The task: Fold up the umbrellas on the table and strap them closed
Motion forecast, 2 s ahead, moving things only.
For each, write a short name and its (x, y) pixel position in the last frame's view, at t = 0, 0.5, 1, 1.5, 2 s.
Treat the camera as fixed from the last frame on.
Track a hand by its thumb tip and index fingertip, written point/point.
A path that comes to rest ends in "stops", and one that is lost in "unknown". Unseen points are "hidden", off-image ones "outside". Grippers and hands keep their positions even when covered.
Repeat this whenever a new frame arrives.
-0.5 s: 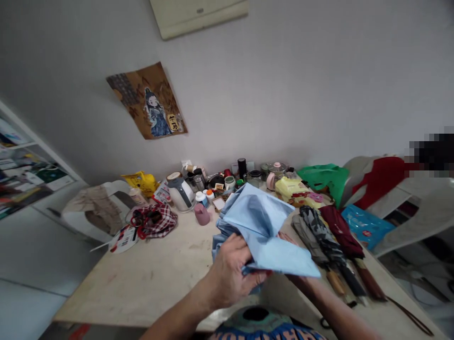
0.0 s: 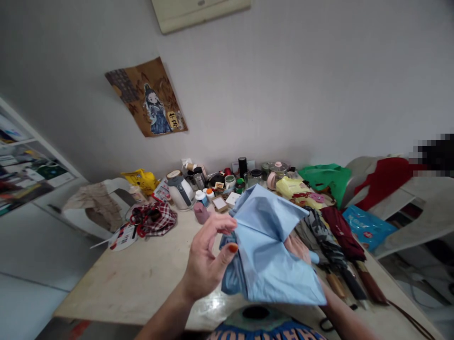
light blue folding umbrella: (264, 244) (265, 248) (269, 249) (263, 242) (272, 221)
left hand: (235, 247)/(237, 229) (254, 248)/(252, 226) (247, 288)/(243, 284) (238, 245)/(237, 203) (211, 210)/(210, 204)

